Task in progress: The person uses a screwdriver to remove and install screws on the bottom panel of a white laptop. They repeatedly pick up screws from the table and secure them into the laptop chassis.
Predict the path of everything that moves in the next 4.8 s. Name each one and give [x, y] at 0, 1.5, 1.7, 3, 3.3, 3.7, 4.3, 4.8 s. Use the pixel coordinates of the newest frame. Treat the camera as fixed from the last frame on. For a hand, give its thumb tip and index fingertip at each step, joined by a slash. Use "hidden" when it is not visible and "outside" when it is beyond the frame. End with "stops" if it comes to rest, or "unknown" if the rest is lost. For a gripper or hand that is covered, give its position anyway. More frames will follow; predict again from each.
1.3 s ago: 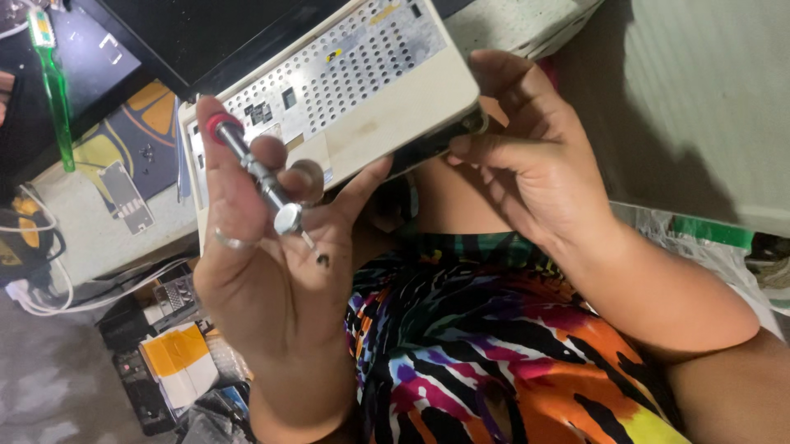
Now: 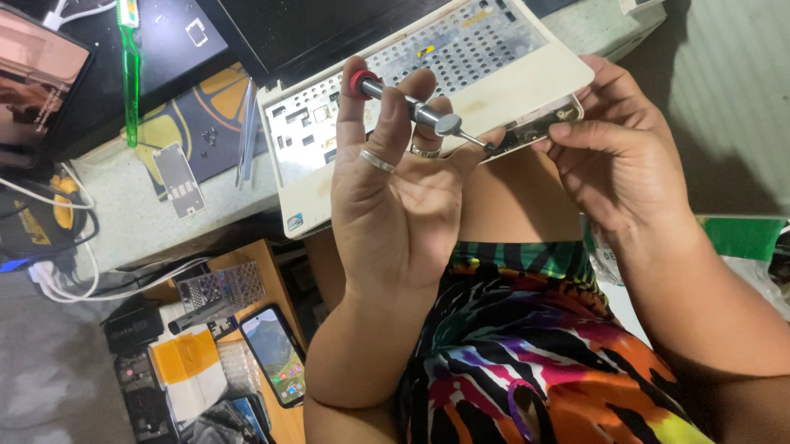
white laptop with black screen: [389, 68] [399, 69] [399, 68] [394, 65] [391, 68] [394, 76] [403, 99] [383, 89]
silver screwdriver with red cap: [417, 111] [411, 117] [406, 116] [422, 138] [422, 149] [414, 127] [299, 140] [212, 194]
tiny black screw: [490, 148] [460, 149] [449, 145] [474, 175] [474, 203] [482, 173] [381, 141] [281, 158]
left hand: [385, 113]/[363, 66] [382, 114]/[367, 73] [376, 116]/[363, 69] [399, 128]/[383, 82] [403, 134]/[380, 95] [400, 111]/[357, 76] [294, 136]/[228, 128] [243, 191]/[140, 212]
right hand: [559, 129]/[573, 64] [567, 143]/[577, 75] [569, 145]/[577, 74] [569, 140]/[573, 77] [586, 120]/[566, 85] [553, 115]/[558, 82] [532, 124]/[549, 75] [312, 177]/[300, 151]

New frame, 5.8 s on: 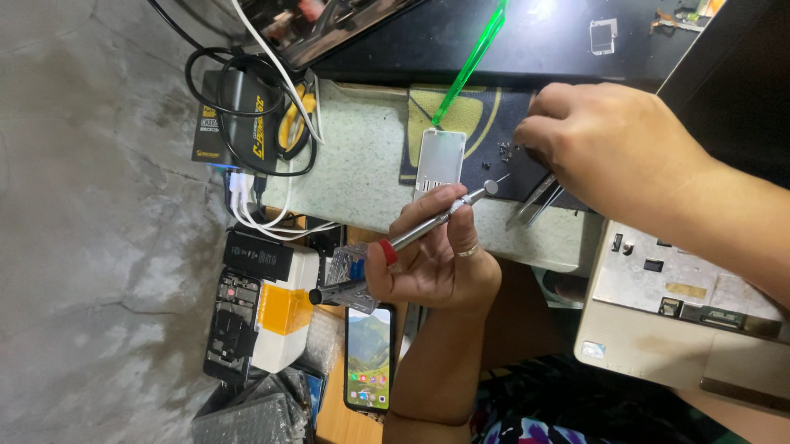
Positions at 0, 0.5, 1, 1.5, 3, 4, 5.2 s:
silver screwdriver with red cap: [442, 217] [445, 220] [630, 361] outside outside outside outside
left hand: [462, 212]/[375, 238] [461, 215]/[377, 241] [671, 358]/[548, 360] outside outside outside outside
right hand: [546, 151]/[525, 135] [535, 159]/[527, 140] [728, 322]/[755, 269] outside outside outside outside

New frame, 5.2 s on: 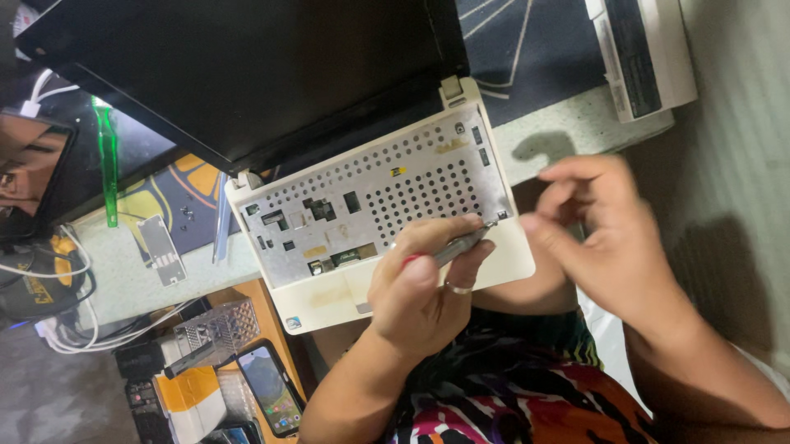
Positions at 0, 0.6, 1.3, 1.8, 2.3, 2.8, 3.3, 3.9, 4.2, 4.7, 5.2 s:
silver screwdriver with red cap: [454, 247] [472, 234] [479, 230] [481, 231] [483, 232] [491, 237] [490, 236] [482, 228] [482, 233] [483, 233] [478, 242]
left hand: [483, 247]/[426, 251] [496, 238]/[479, 225] [499, 235]/[486, 220] [501, 234]/[491, 225] [502, 237]/[492, 229] [502, 242]/[511, 241] [505, 243]/[510, 230] [488, 233]/[486, 224] [488, 241]/[491, 234] [489, 235]/[497, 229] [489, 243]/[496, 239]
right hand: [525, 219]/[547, 170] [505, 242]/[508, 195] [506, 243]/[510, 200] [506, 244]/[509, 202] [504, 249]/[494, 210] [508, 249]/[495, 211] [507, 250]/[498, 213] [503, 247]/[499, 217] [504, 247]/[500, 215] [503, 249]/[500, 217] [497, 247]/[490, 217]

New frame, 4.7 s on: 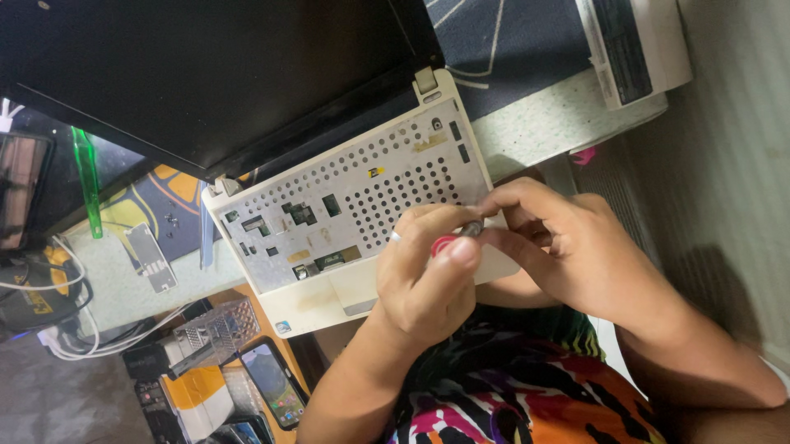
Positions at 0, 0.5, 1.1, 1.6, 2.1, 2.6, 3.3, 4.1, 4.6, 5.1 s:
white laptop with black screen: [331, 166] [319, 173] [318, 164] [328, 176] [411, 142] [418, 134] [297, 177] [306, 176] [303, 172] [304, 169]
silver screwdriver with red cap: [460, 234] [456, 245] [332, 253] [206, 313] [196, 305] [193, 306] [374, 248] [389, 242] [376, 240] [370, 231]
small dark screw: hidden hidden hidden hidden hidden hidden [416, 239] [437, 231] [433, 218] [440, 210]
left hand: [472, 233]/[470, 234] [471, 243]/[470, 245] [372, 254]/[268, 256] [248, 306]/[128, 340] [231, 303]/[121, 325] [233, 307]/[124, 327] [402, 254]/[321, 260] [411, 248]/[322, 251] [401, 252]/[303, 250] [390, 247]/[295, 226]
right hand: [492, 244]/[488, 210] [486, 242]/[478, 211] [488, 238]/[481, 203] [489, 215]/[488, 206] [562, 194]/[568, 195] [558, 187]/[565, 184] [480, 247]/[476, 202] [484, 277]/[484, 201] [486, 272]/[491, 199] [487, 256]/[494, 201]

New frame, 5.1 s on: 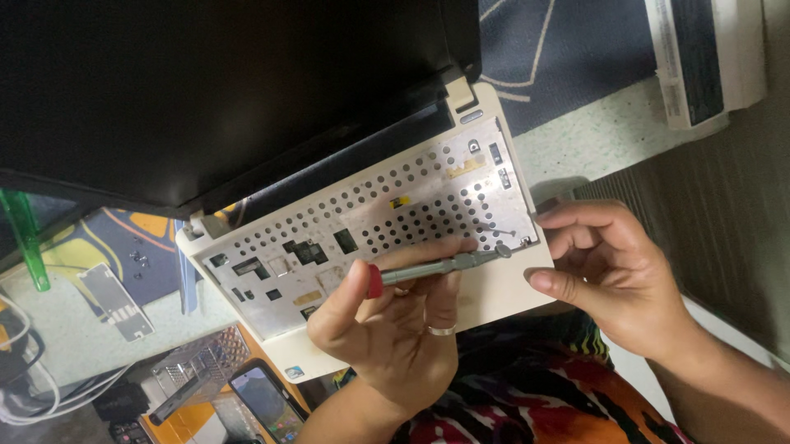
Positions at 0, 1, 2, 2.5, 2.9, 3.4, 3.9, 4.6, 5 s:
white laptop with black screen: [343, 191] [340, 200] [349, 200] [359, 176] [353, 182] [338, 186] stops
silver screwdriver with red cap: [439, 268] [428, 256] [409, 273] [270, 304] [269, 293] [299, 266] [293, 306] [322, 293] [271, 283]
small dark screw: [526, 243] [525, 236] [513, 269] [364, 285] [359, 282] [393, 254] [389, 262] [396, 259] hidden
left hand: [451, 280]/[364, 270] [443, 279]/[360, 260] [418, 290]/[327, 257] [273, 312]/[172, 306] [263, 302]/[185, 282] [318, 279]/[220, 256] [322, 303]/[212, 331] [370, 287]/[246, 316] [327, 284]/[162, 308]
right hand: [537, 278]/[545, 220] [536, 273]/[541, 222] [536, 277]/[540, 219] [536, 261]/[549, 197] [511, 254]/[490, 214] [415, 268]/[406, 232] [420, 254]/[414, 238] [421, 255]/[411, 228] [450, 246]/[449, 202]

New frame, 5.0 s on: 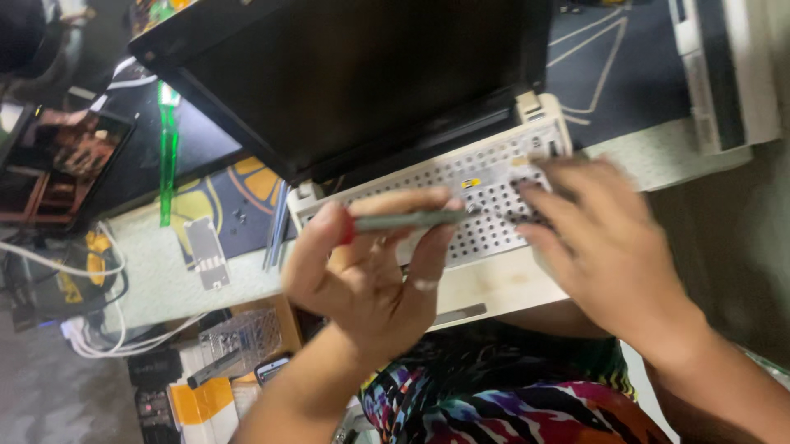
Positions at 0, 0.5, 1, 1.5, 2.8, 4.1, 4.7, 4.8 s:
silver screwdriver with red cap: [413, 220] [533, 115] [544, 110] [541, 113] [592, 101] [563, 103] [566, 121] [566, 124]
left hand: [441, 236]/[353, 216] [543, 135]/[536, 70] [551, 135]/[540, 77] [548, 133]/[558, 66] [565, 134]/[615, 90] [581, 139]/[599, 91] [565, 137]/[599, 102] [560, 145]/[600, 117]
right hand: [523, 231]/[529, 191] [527, 227]/[527, 191] [530, 225]/[529, 189] [531, 224]/[527, 189] [568, 194]/[563, 171] [570, 171]/[601, 138] [573, 168]/[602, 132] [575, 170]/[602, 132]

